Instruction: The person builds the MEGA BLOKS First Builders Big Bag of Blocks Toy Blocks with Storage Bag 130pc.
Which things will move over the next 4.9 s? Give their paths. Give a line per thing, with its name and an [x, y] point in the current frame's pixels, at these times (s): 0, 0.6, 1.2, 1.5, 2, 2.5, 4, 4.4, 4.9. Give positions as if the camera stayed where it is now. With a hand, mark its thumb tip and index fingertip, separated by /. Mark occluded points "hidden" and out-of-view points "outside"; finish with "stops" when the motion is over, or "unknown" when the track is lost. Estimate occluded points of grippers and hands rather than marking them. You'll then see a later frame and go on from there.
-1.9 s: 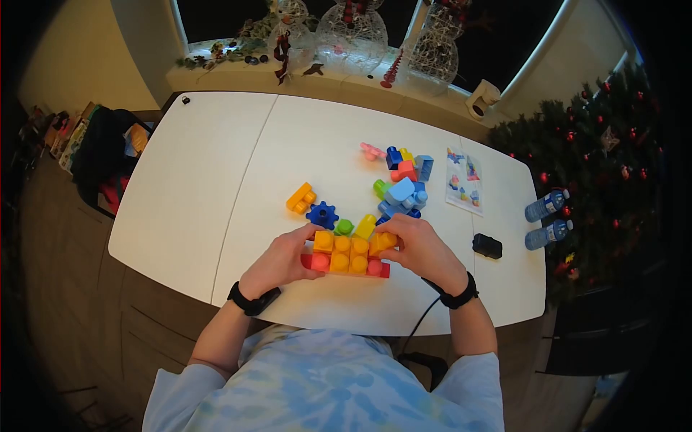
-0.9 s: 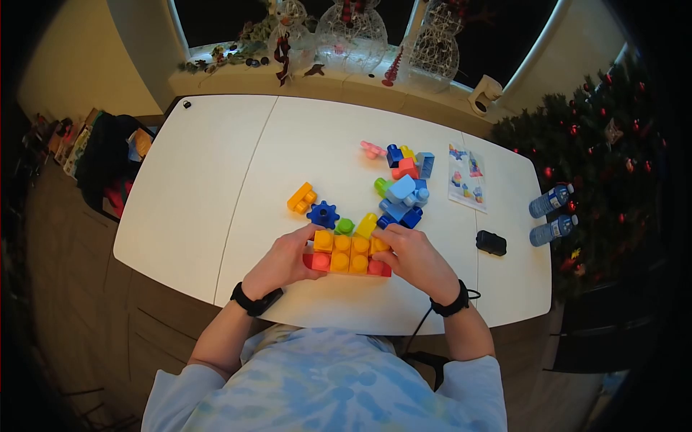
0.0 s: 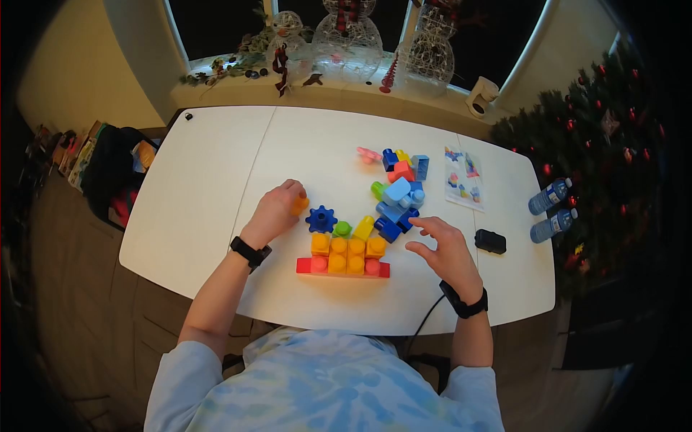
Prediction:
red and orange block base: [344, 261] [344, 261] [344, 261] [346, 265] [346, 264] [327, 267] [328, 195] stops
orange single block: [375, 246] [375, 246] [375, 246] [370, 247] [361, 249] [351, 251] [347, 174] stops
orange two-stud block: [299, 203] [281, 202] [344, 237] [347, 243] [348, 243] [323, 250] [322, 175] stops
yellow single block: [364, 227] [364, 227] [364, 227] [364, 227] [364, 227] hidden [402, 243] [402, 238] [393, 234]
dark blue single block: [387, 229] [387, 229] [387, 229] [387, 229] [387, 229] hidden [414, 242] hidden hidden
green single block: [342, 229] [342, 229] [342, 229] [342, 229] [342, 229] [342, 233] [390, 251] stops
dark blue gear block: [321, 219] [321, 219] [321, 219] [321, 219] [321, 219] [322, 219] [372, 239] stops
left hand: [294, 215]/[304, 194] [277, 202]/[275, 184] [338, 248]/[341, 223] [340, 251]/[344, 227] [335, 249]/[343, 229] [309, 256]/[315, 237] [310, 211]/[308, 162] [300, 219]/[292, 158] [323, 213]/[322, 187]
right hand: [408, 243]/[413, 218] [408, 241]/[412, 219] [374, 244]/[372, 218] [365, 249]/[362, 231] [363, 246]/[362, 235] [339, 225]/[321, 209] [409, 259]/[411, 229] [406, 253]/[394, 240] [394, 245]/[393, 223]

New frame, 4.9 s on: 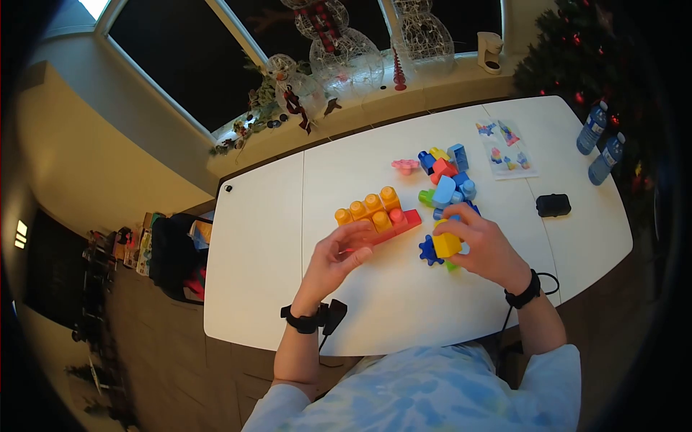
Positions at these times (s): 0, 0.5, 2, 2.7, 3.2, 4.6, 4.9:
red and orange block base: [378, 221] [378, 221] [374, 226] [367, 229] [367, 230] [371, 226] [371, 226]
yellow single block: [447, 244] [325, 210] [339, 212] stops
dark blue single block: hidden hidden [447, 193] [352, 203] stops
dark blue single block: [427, 162] [427, 162] [427, 162] [427, 162] [427, 162] hidden [391, 153]
left hand: [371, 248]/[364, 221] [337, 219]/[324, 198] [344, 219]/[336, 202] [347, 218]/[335, 202] [346, 219]/[336, 201] [355, 215]/[342, 196] [356, 216]/[344, 198]
right hand: [451, 253]/[443, 232] [429, 247]/[424, 223] [451, 205]/[447, 177] [360, 207]/[346, 192] [360, 207]/[348, 193] [419, 167]/[416, 156] [388, 156]/[380, 137]

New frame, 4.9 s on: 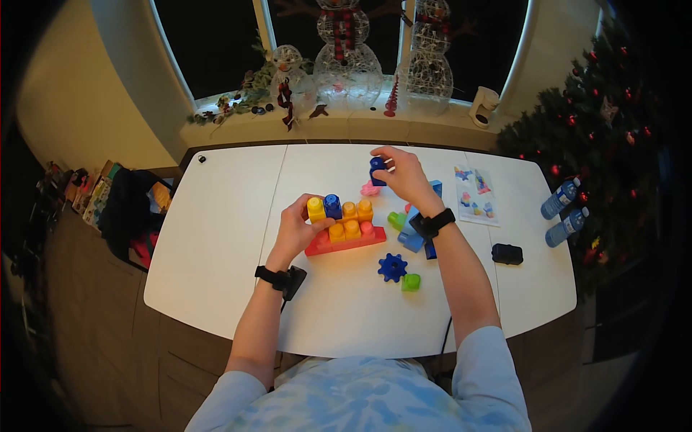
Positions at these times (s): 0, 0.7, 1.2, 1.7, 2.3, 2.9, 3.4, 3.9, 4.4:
yellow single block: [416, 186] [416, 186] [416, 186] [411, 190] [367, 193] [365, 201] stops
dark blue single block: [378, 171] [349, 203] stops
green single block: [396, 219] [396, 219] [396, 219] [396, 219] [396, 219] [396, 219] [396, 219] [392, 219] [348, 171]
right hand: [376, 173]/[373, 154] [353, 205]/[346, 189] [353, 199]/[349, 186] [409, 188]/[411, 176] [373, 196]/[365, 175] [371, 204]/[362, 188] [374, 200]/[370, 176] [397, 216]/[397, 207] [350, 175]/[350, 149]

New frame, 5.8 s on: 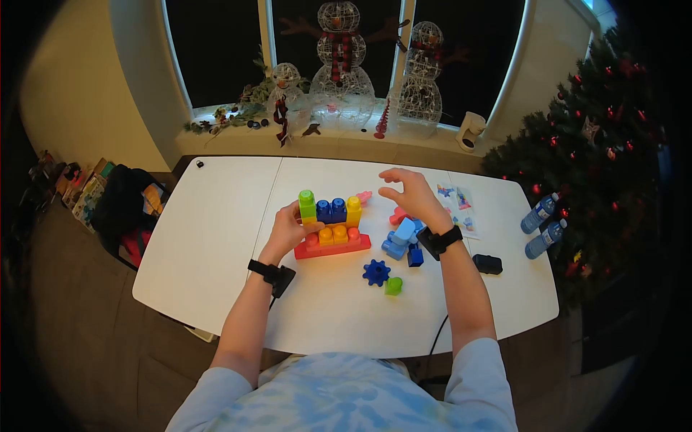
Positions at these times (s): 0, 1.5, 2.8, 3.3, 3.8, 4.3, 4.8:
dark blue single block: [415, 255] [390, 210] [323, 199] stops
dark blue single block: hidden hidden [409, 227] [406, 228] [370, 186] [340, 197] [339, 197]
left hand: [322, 223]/[315, 208] [321, 224]/[314, 208] [322, 215]/[314, 194] stops
right hand: [381, 186]/[382, 169] [388, 217]/[388, 195] [410, 209]/[412, 199] [413, 231]/[406, 215] [370, 198]/[370, 176] [338, 208]/[338, 186] [346, 205]/[342, 183]

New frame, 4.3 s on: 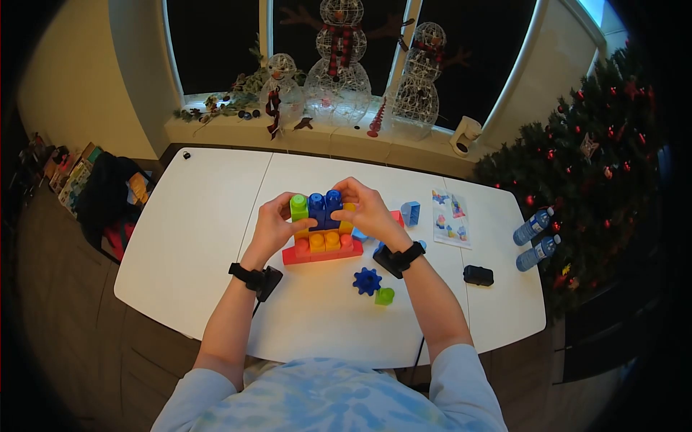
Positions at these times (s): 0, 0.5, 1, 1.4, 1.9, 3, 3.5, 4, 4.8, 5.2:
green single block: [384, 296] [384, 296] [384, 296] [384, 296] [384, 298] [351, 201] stops
pink flower block: [351, 203] [347, 205] [344, 206] [375, 232] stops
light blue single block: [398, 250] [398, 250] [398, 250] [398, 250] [398, 250] [398, 250] [398, 250] [402, 252] [326, 187] [318, 191]
right hand: [332, 213]/[333, 190] [341, 212]/[337, 187] [347, 210]/[330, 204] [382, 236]/[365, 233] [381, 307]/[381, 288] [346, 210]/[346, 190] [412, 206]/[415, 201] [407, 260]/[401, 246] [327, 195]/[329, 170] [320, 202]/[317, 179]

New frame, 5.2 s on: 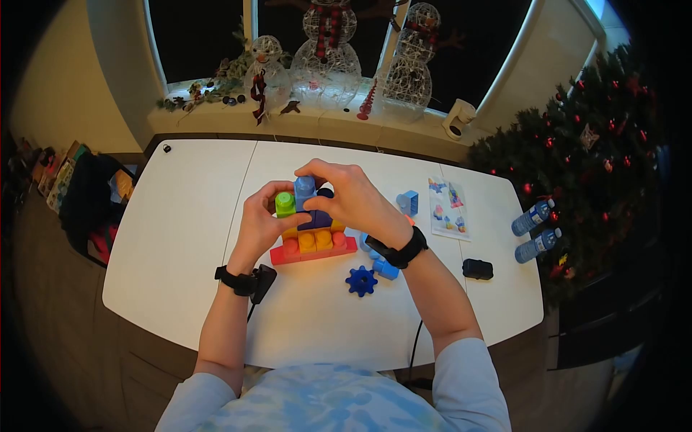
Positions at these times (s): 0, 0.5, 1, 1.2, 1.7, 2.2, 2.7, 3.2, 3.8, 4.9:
light blue single block: [386, 269] [386, 269] [389, 259] [380, 191] [326, 185] [328, 189] stops
light blue curved block: [408, 202] [408, 202] [408, 202] [408, 202] [408, 202] [408, 202] [402, 210] [397, 218] [388, 230] hidden
coral red single block: [404, 228] [404, 228] [404, 228] [404, 228] [404, 228] [404, 228] [404, 228] [404, 228] [404, 228] [392, 265]
right hand: [308, 202]/[303, 175] [374, 242]/[375, 226] [393, 266]/[385, 244] [379, 212]/[375, 177] [329, 195]/[324, 166] [328, 201]/[327, 176] [373, 189]/[377, 158] [389, 221]/[386, 208] [421, 241]/[418, 223] [382, 244]/[379, 228]

